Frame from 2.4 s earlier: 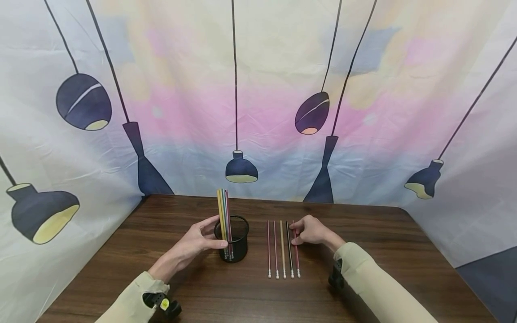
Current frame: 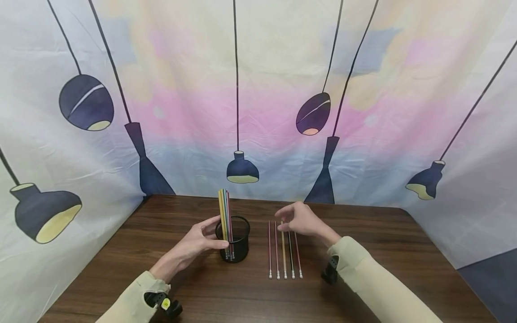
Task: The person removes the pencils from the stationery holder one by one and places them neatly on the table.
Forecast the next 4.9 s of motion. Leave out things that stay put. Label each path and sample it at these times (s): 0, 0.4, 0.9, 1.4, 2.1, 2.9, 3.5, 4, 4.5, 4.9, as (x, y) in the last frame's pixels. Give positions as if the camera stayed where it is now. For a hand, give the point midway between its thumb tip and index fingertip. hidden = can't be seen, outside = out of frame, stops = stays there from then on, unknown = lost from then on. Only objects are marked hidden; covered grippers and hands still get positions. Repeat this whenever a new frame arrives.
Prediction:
red pencil: (229, 223) (229, 223) (229, 223) (229, 223) (231, 224) (233, 223) (233, 223) (235, 222) (239, 220) (239, 215)
right hand: (271, 223) (249, 220) (231, 217) (221, 215) (222, 214) (226, 204) (224, 210) (223, 210) (226, 207) (228, 202)

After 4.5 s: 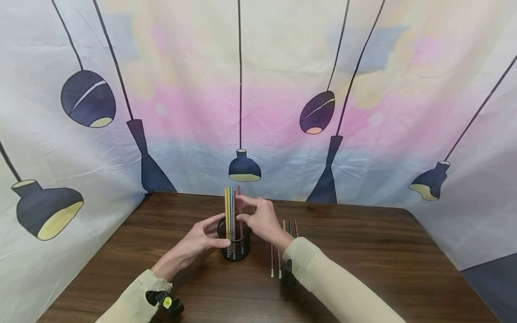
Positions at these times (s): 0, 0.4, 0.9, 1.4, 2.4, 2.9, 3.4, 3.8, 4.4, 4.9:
red pencil: (241, 219) (242, 214) (243, 204) (249, 196) (298, 216) (309, 232) (311, 243) (310, 246) stops
right hand: (228, 206) (230, 201) (232, 191) (239, 181) (287, 201) (299, 217) (300, 229) (299, 232) (295, 235) (295, 237)

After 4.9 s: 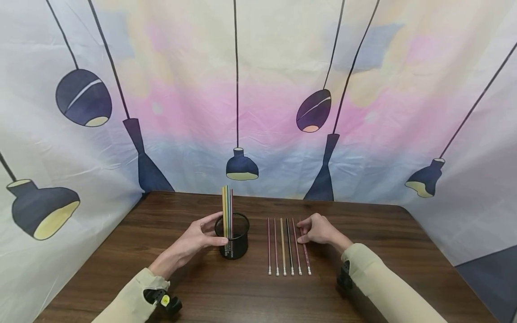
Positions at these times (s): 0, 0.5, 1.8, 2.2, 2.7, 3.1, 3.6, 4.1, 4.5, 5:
right hand: (292, 235) (292, 235) (292, 235) (292, 229) (282, 223) (270, 222) (249, 220) (233, 215) (224, 212) (222, 211)

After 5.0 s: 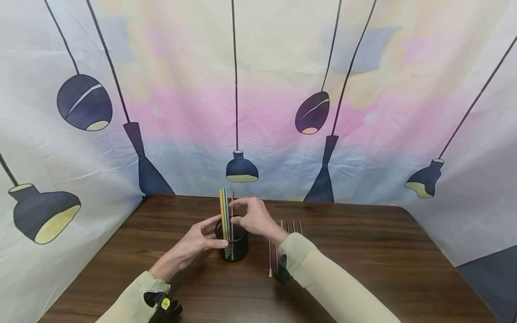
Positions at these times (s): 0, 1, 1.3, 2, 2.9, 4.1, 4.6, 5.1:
red pencil: (233, 223) (237, 223) (239, 220) (241, 210) (248, 197) (296, 216) (313, 226) (317, 239)
right hand: (222, 213) (224, 211) (227, 207) (229, 196) (237, 181) (286, 200) (303, 211) (306, 224)

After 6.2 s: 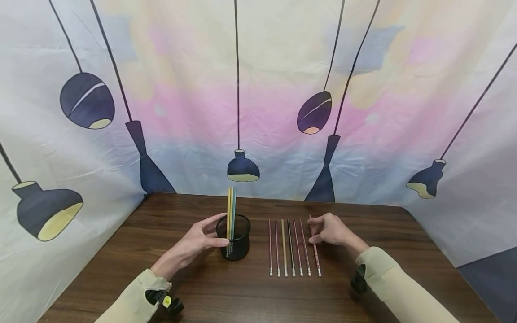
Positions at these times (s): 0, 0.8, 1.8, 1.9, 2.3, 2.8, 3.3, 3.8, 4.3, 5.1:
red pencil: (315, 246) (314, 248) (312, 248) (311, 248) (311, 249) (307, 234) stops
right hand: (303, 233) (300, 236) (301, 236) (300, 235) (301, 234) (299, 229) (277, 224) (253, 219) (236, 217) (223, 212)

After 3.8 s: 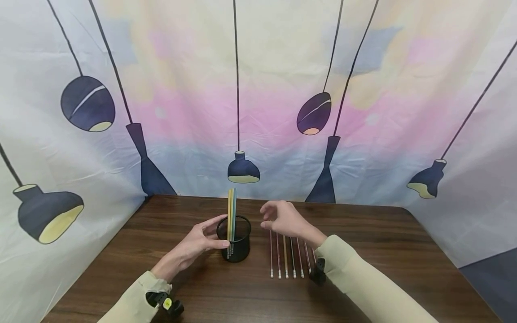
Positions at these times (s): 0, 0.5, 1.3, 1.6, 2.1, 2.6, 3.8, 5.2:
teal pencil: (234, 222) (234, 222) (235, 222) (234, 223) (237, 223) (238, 222) (242, 196) (290, 212)
right hand: (254, 220) (236, 218) (223, 214) (225, 214) (227, 216) (227, 211) (231, 187) (281, 195)

